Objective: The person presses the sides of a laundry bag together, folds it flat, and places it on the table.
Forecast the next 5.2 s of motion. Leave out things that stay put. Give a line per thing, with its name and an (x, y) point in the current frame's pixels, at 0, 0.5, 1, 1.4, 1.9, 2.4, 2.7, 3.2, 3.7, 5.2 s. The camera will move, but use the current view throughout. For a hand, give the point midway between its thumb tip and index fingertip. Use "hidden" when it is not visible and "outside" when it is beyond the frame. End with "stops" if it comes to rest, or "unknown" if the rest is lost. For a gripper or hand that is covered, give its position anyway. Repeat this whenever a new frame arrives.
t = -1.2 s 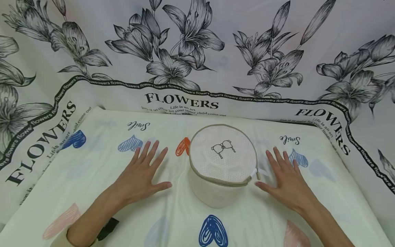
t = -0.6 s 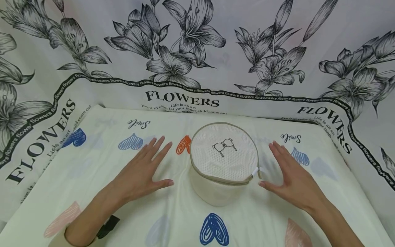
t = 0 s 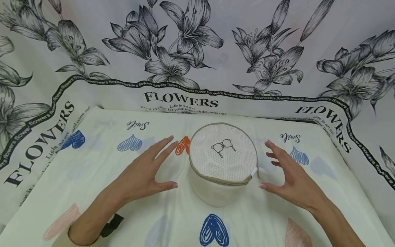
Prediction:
round white mesh laundry bag: (222, 158) (222, 158) (222, 158) (222, 158) (222, 160) (222, 161) (221, 162) (222, 163) (221, 166) (219, 170)
left hand: (173, 165) (179, 162) (189, 159) (191, 154) (191, 153) (191, 152) (191, 151) (192, 153) (193, 156) (192, 160)
right hand: (261, 166) (261, 158) (253, 148) (248, 149) (246, 150) (245, 151) (244, 155) (244, 154) (244, 159) (240, 168)

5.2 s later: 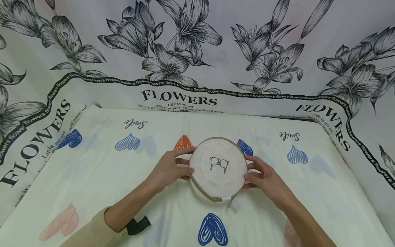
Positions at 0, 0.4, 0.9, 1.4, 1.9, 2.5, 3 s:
left hand: (190, 160) (192, 163) (192, 165) (193, 165) (201, 171) (206, 178) (205, 180)
right hand: (239, 167) (238, 171) (238, 174) (238, 174) (234, 172) (223, 180) (221, 182)

